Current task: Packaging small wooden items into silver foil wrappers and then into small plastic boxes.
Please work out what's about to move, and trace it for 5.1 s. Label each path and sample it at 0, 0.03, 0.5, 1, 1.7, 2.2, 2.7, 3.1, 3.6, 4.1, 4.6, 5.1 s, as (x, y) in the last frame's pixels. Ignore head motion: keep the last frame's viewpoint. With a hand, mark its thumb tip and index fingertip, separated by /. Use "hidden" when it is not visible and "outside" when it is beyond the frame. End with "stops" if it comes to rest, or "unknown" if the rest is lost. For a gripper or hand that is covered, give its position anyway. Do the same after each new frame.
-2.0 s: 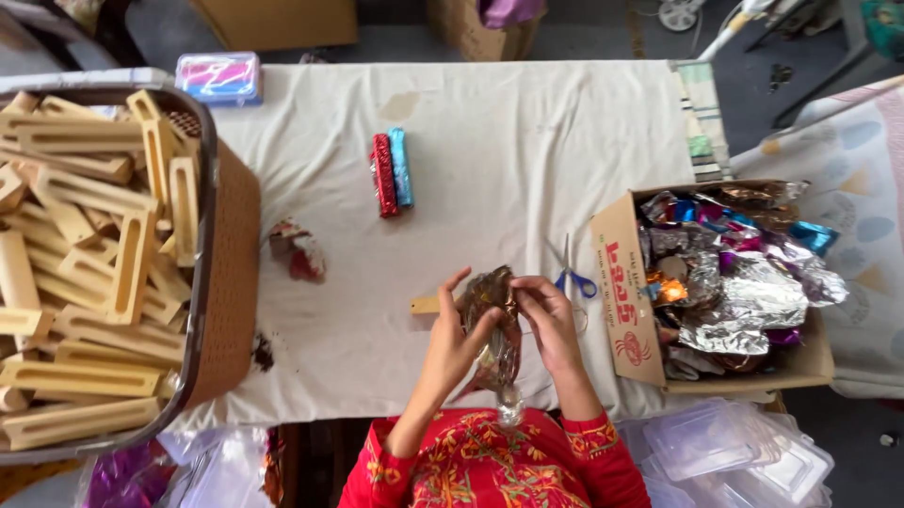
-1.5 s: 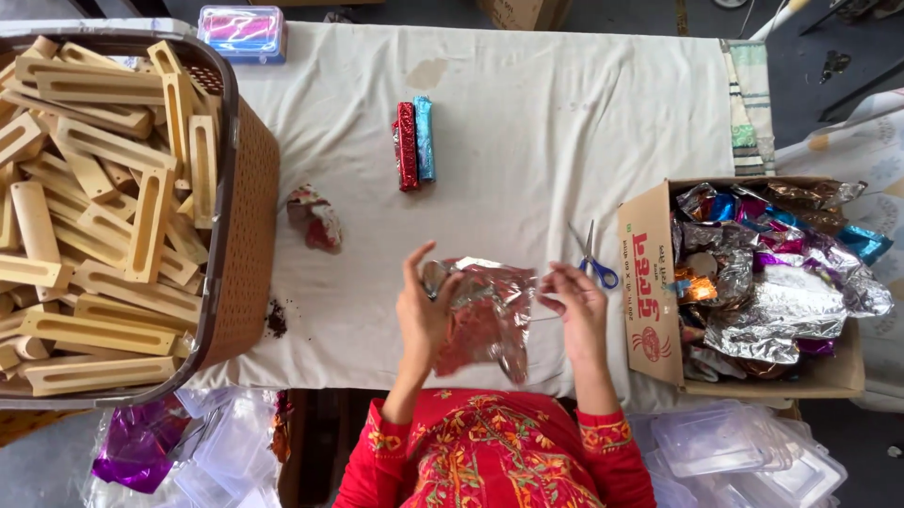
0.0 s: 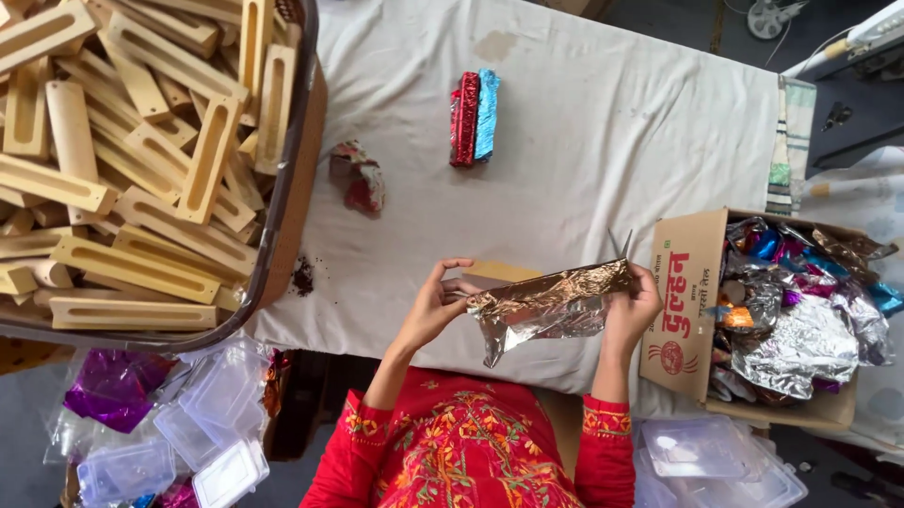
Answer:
bronze and silver foil wrapper: (548, 302) (545, 302) (476, 320) (528, 326) (509, 306) (497, 301) (493, 317) (494, 317) (462, 275) (448, 261) (465, 262) (488, 249)
slotted wooden block: (501, 272) (501, 272) (501, 272) (501, 272) (501, 272) (501, 272) (501, 272) (501, 272) (502, 274) (503, 275) (549, 278) (484, 291)
left hand: (468, 298)/(468, 261) (465, 295)/(465, 262) (442, 278)/(433, 262) (487, 300)/(484, 267) (467, 264)/(458, 230) (454, 245)/(425, 204) (484, 258)/(462, 203) (478, 302)/(473, 279) (426, 274)/(438, 260) (422, 271)/(410, 245) (447, 292)/(444, 261) (463, 306)/(451, 254)
right hand: (615, 280)/(616, 265) (614, 281)/(615, 265) (509, 301)/(551, 265) (529, 285)/(533, 267) (556, 262)/(548, 257) (540, 266)/(533, 263) (496, 262)/(508, 249) (526, 253)/(531, 251) (513, 246)/(526, 222) (506, 288)/(506, 265) (537, 290)/(557, 281) (485, 306)/(499, 285)

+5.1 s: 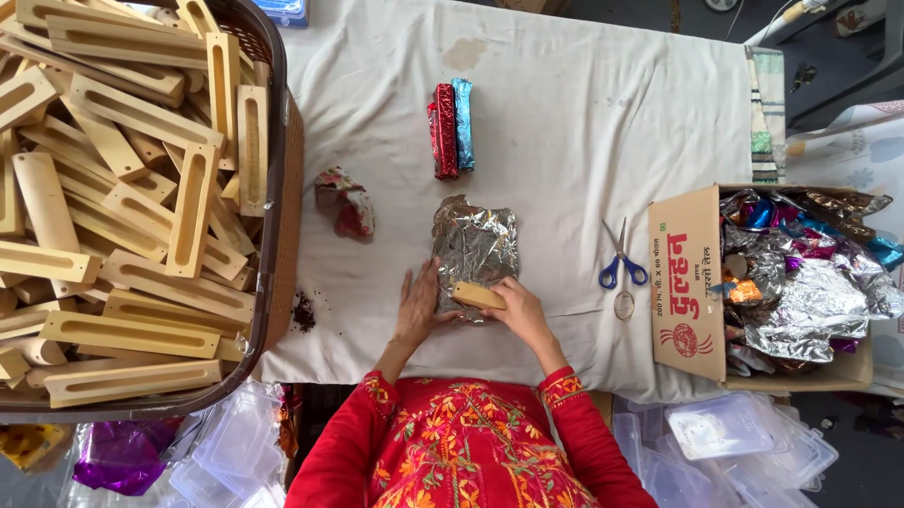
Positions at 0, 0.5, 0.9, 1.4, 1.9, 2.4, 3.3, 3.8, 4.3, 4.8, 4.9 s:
bronze and silver foil wrapper: (476, 254) (480, 276) (482, 294) (479, 294) (482, 271) (476, 273) stops
left hand: (460, 314)/(440, 264) (453, 307)/(456, 291) (446, 315)/(440, 293) (454, 321)/(458, 306) (460, 304)/(460, 287) (460, 291)/(457, 279) (464, 298)/(470, 288) (451, 291)/(462, 279) (452, 295)/(463, 271) (446, 292)/(434, 271) (446, 290)/(433, 273)
right hand: (482, 311)/(493, 288) (481, 311)/(486, 283) (493, 310)/(501, 301) (492, 312)/(503, 306) (491, 302)/(497, 282) (494, 285)/(495, 282) (485, 301)/(494, 283) (493, 301)/(494, 274) (492, 298)/(490, 269) (493, 293)/(502, 274) (492, 292)/(502, 273)

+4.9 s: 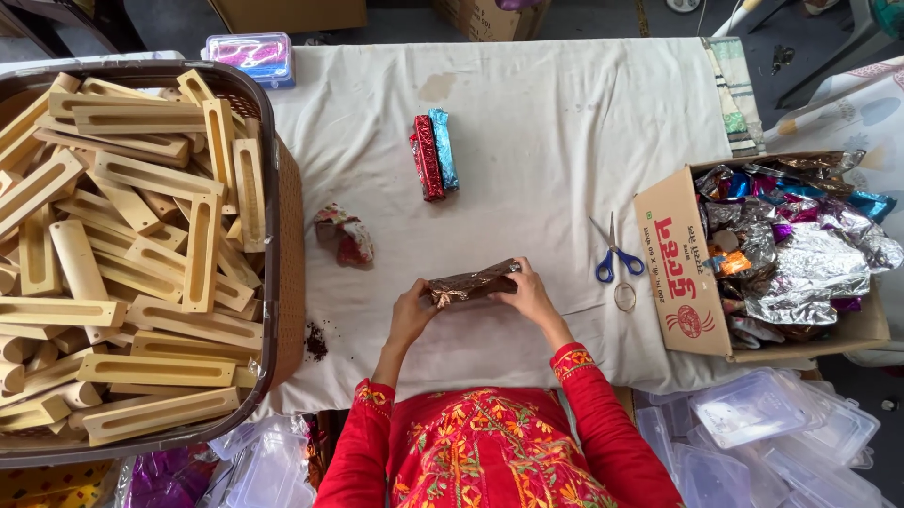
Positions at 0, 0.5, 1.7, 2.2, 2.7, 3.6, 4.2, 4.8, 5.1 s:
left hand: (446, 301)/(431, 286) (436, 298)/(433, 285) (432, 296)/(447, 274) (433, 296)/(448, 284) (445, 302)/(450, 283) (455, 305)/(454, 277) (454, 292)/(456, 278) (461, 306)/(455, 289) (468, 304)/(459, 298)
right hand: (489, 296)/(497, 276) (495, 284)/(502, 275) (499, 278)/(503, 238) (490, 294)/(486, 276) (487, 290)/(482, 276) (483, 294)/(478, 273) (477, 293)/(477, 267) (479, 299)/(471, 276) (500, 292)/(514, 258)

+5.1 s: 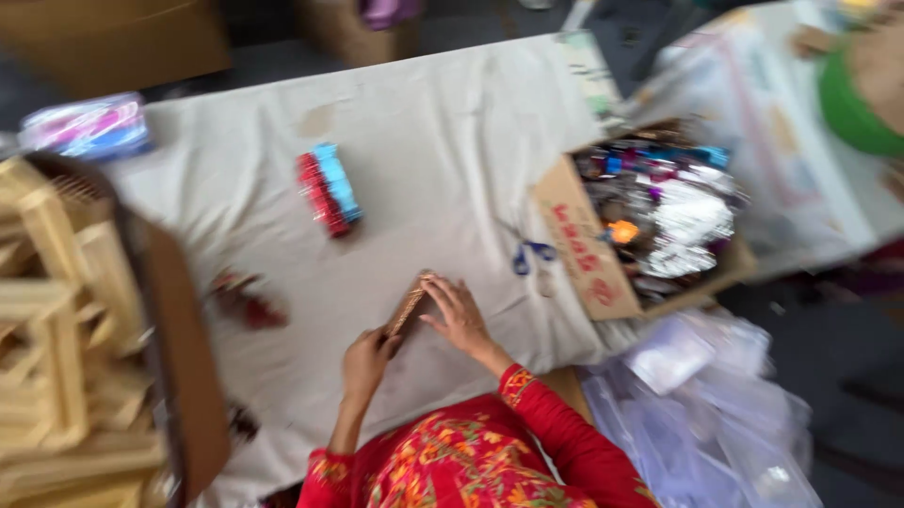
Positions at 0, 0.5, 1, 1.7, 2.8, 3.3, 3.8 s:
bronze and silver foil wrapper: (407, 310) (386, 317) (316, 270) (304, 201) stops
stained floral cloth rag: (247, 301) (247, 301) (247, 301) (247, 301) (272, 291) (383, 309) (417, 306)
left hand: (396, 336)/(387, 331) (378, 344)/(385, 347) (318, 297)/(312, 299) (319, 224)/(303, 226) (286, 292)/(275, 285) (378, 311)/(378, 295) (407, 320)/(391, 308)
right hand: (424, 317)/(428, 281) (604, 261)/(624, 247) (467, 301)/(474, 282) (460, 301)/(466, 286) (459, 290)/(463, 274) (390, 314)/(382, 306) (443, 302)/(442, 283)

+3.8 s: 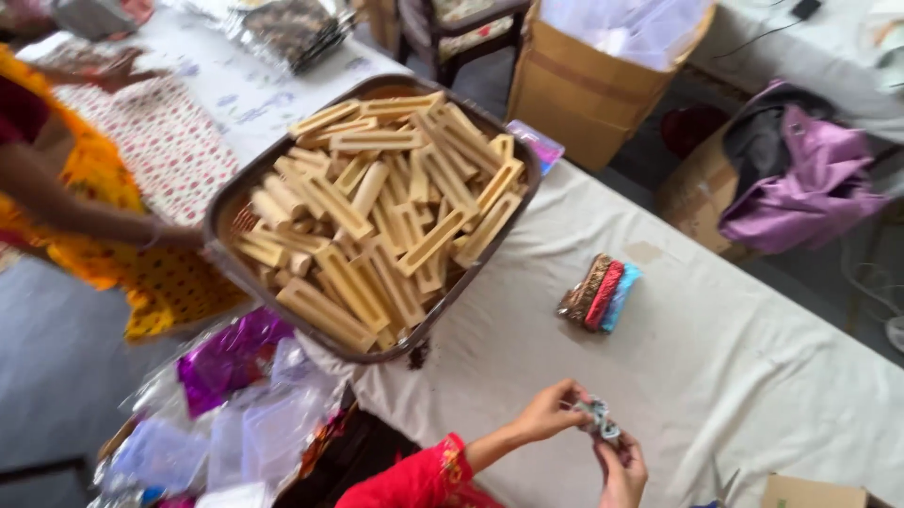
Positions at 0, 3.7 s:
stained floral cloth rag: (599, 421) (542, 426)
left hand: (589, 420)/(585, 399) (542, 402)/(549, 399)
right hand: (608, 443)/(621, 429) outside

